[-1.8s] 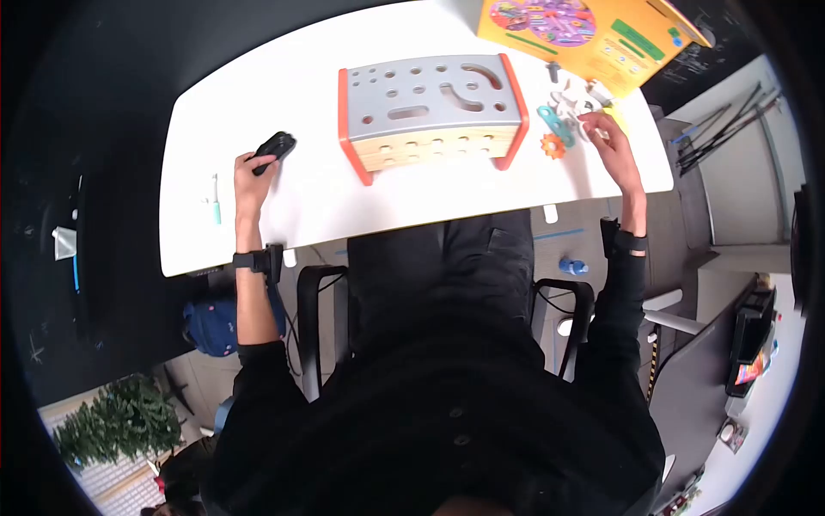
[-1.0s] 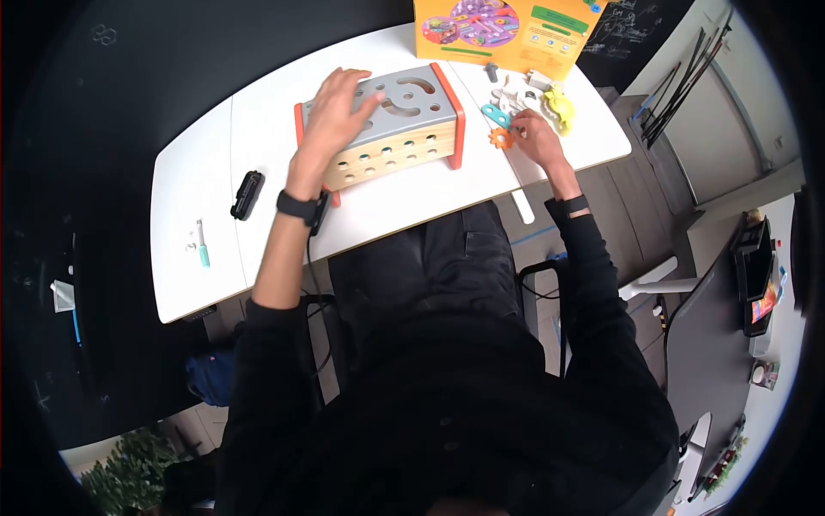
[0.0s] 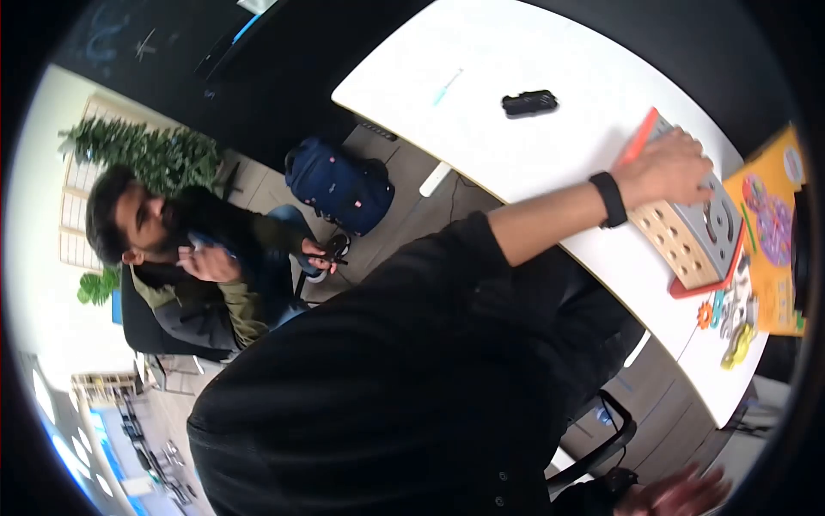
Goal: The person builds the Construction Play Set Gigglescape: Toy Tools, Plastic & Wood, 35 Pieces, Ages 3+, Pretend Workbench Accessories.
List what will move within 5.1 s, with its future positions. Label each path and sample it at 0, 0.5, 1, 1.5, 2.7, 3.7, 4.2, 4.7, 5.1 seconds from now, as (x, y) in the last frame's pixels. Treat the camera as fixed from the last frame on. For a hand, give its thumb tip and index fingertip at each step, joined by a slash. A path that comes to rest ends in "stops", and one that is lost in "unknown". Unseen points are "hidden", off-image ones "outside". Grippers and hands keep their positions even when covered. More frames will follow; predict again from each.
white toy bolt: hidden hidden hidden hidden hidden (708, 297) (684, 139) (621, 115) (588, 178)
left hand: (706, 196)/(699, 169) (709, 192)/(704, 161) (711, 190)/(706, 157) (709, 188)/(706, 156) (647, 111)/(654, 113) (698, 305)/(726, 296) (692, 160)/(706, 136) (631, 116)/(647, 115) (596, 188)/(598, 166)

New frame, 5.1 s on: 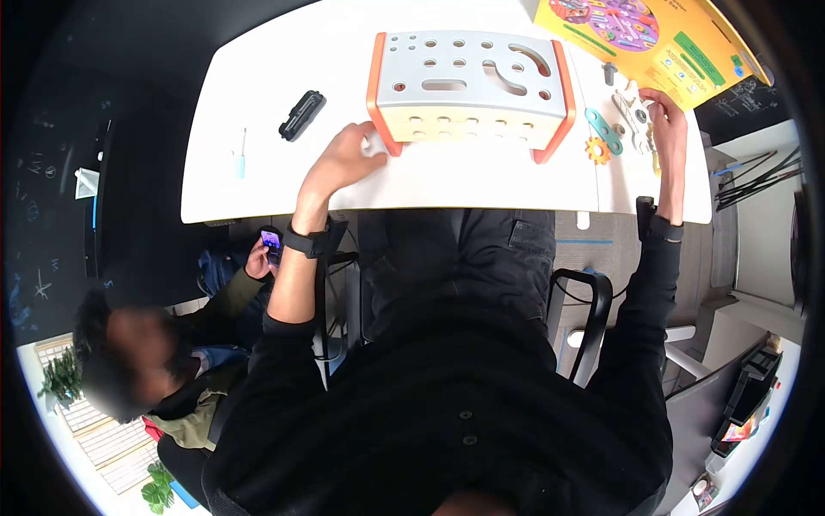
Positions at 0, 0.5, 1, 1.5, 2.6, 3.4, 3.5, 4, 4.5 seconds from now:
wooden toy workbench: (469, 89) (486, 75) (512, 91) (517, 94) (521, 96) stops
white toy bolt: (371, 144) (383, 134) (396, 123) (410, 111) (418, 108) (426, 110) (426, 110) (422, 111) hidden
white toy nut: hidden (619, 124) (526, 110) hidden hidden (454, 100) stops
left hand: (383, 147)/(375, 125) (406, 124)/(393, 134) (438, 97)/(413, 123) (425, 112)/(428, 101) (428, 108)/(426, 102) (431, 106)/(437, 99) stops
right hand: (655, 98)/(642, 87) (596, 124)/(591, 94) (508, 114)/(505, 94) (480, 110)/(478, 104) (463, 102)/(454, 83) (467, 97)/(455, 81) (469, 97)/(453, 79) (471, 100)/(459, 84) (471, 110)/(465, 99)

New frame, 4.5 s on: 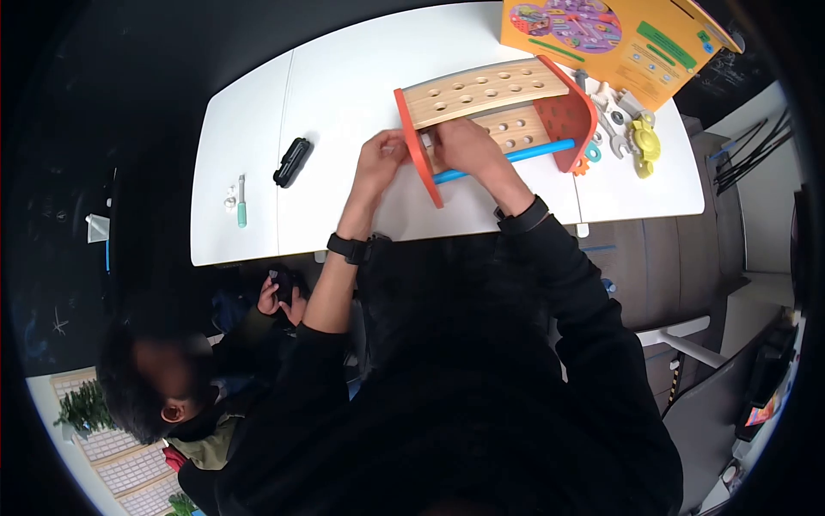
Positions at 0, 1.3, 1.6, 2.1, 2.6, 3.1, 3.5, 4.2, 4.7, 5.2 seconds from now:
wooden toy workbench: (494, 120) (494, 120) (495, 119) (492, 120) (484, 118) (485, 118) (487, 118) (484, 115) (480, 112) (475, 111)
left hand: (407, 146)/(410, 137) (407, 147)/(411, 138) (395, 106)/(390, 101) (418, 115)/(401, 95) (407, 106)/(395, 87) (406, 110)/(394, 85) (409, 118)/(393, 84) (406, 130)/(388, 81) (407, 140)/(380, 83) (402, 145)/(374, 81)
right hand: (442, 142)/(435, 132) (439, 152)/(431, 135) (440, 149)/(432, 135) (568, 84)/(551, 67) (557, 73)/(553, 71) (567, 85)/(564, 73) (577, 97)/(574, 78) (579, 108)/(582, 86) (575, 111)/(580, 86) (569, 118)/(575, 90)

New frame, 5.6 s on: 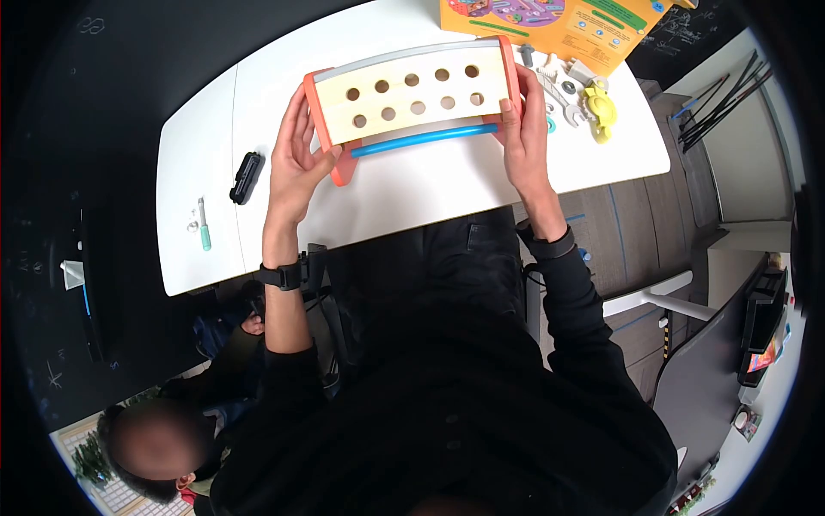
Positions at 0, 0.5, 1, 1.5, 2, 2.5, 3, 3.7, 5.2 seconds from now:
left hand: (349, 144)/(306, 87) (340, 160)/(311, 108) (346, 167)/(329, 129) (342, 166)/(331, 131) (338, 160)/(309, 109) (314, 113)/(291, 77) (339, 108)/(315, 75) (332, 110)/(314, 95) (345, 102)/(315, 62)
right hand: (508, 95)/(516, 63) (481, 127)/(493, 76) (480, 139)/(490, 79) (502, 114)/(497, 67) (581, 31)/(581, 17) (570, 100)/(568, 93) (562, 121)/(560, 113) (570, 95)/(566, 87) (563, 87)/(562, 74)

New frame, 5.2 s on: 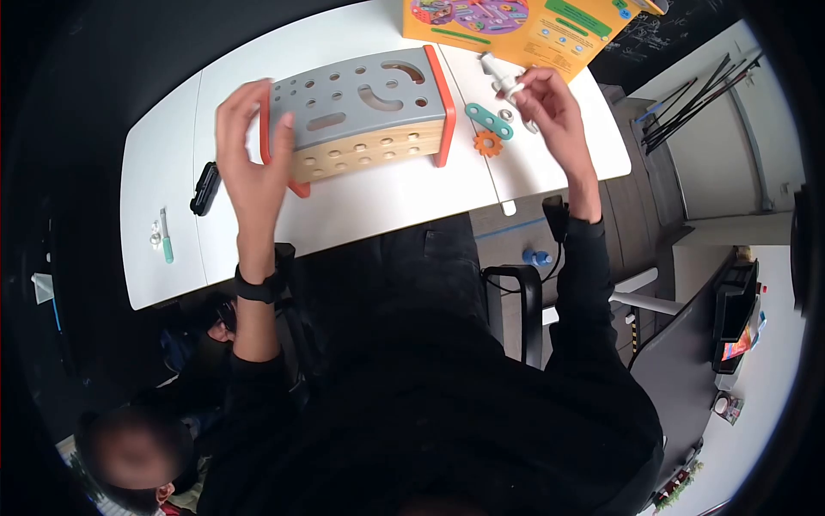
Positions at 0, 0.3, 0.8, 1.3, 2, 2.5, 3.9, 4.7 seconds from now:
wooden toy workbench: (360, 115) (360, 115) (360, 115) (360, 115) (360, 115) (360, 115) (347, 114) (339, 117)
long white toy bolt: (500, 75) (438, 187) (411, 187) (408, 204) (369, 186) (347, 177) (322, 163) (322, 163)
orange toy gear: (487, 143) (487, 143) (493, 144) (498, 142) (422, 180) (347, 171) (322, 152) (322, 152)
left hand: (298, 115)/(270, 76) (442, 201)/(443, 160) (425, 196)/(438, 174) (408, 210)/(423, 197) (417, 220)/(429, 209) (350, 195)/(356, 179) (268, 137)/(241, 103) (279, 140)/(261, 110)
right hand: (516, 94)/(515, 81) (455, 196)/(451, 177) (503, 148)/(494, 126) (498, 148)/(496, 127) (424, 184)/(424, 169) (442, 85)/(445, 58) (406, 75)/(391, 59) (400, 76)/(387, 62)

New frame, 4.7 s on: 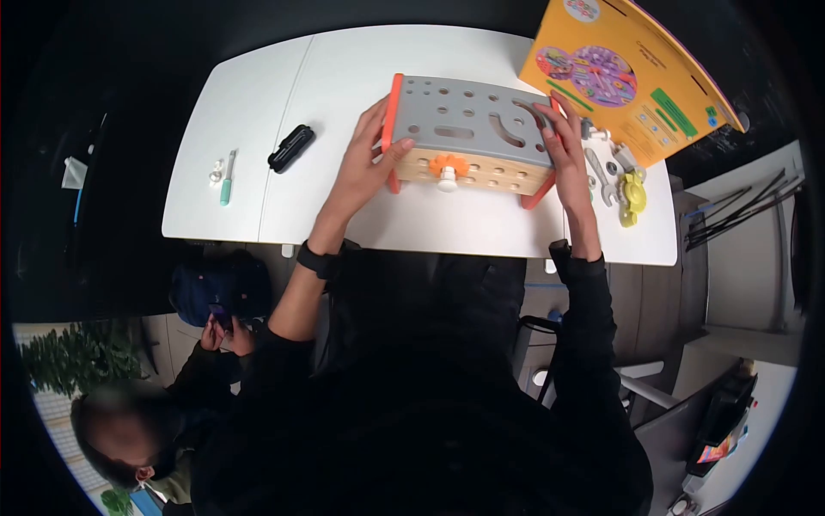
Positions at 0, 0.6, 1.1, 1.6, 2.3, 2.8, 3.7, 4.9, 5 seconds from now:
gray toy bolt: (586, 129) (586, 129) (586, 129) (586, 129) (586, 129) (586, 129) (580, 132) (568, 144) (568, 142)
left hand: (415, 136)/(397, 95) (414, 136)/(399, 95) (397, 141)/(389, 111) (395, 140)/(385, 108) (390, 137)/(387, 108) (382, 110)/(392, 104) (371, 116)/(386, 113) (372, 129)/(379, 119) (371, 129)/(378, 119)
right hand: (548, 123)/(538, 103) (565, 126)/(553, 104) (612, 158)/(614, 145) (604, 149)/(604, 129) (626, 165)/(622, 151) (606, 164)/(602, 154) (584, 147)/(580, 138) (583, 155)/(587, 148) (582, 153)/(586, 147)

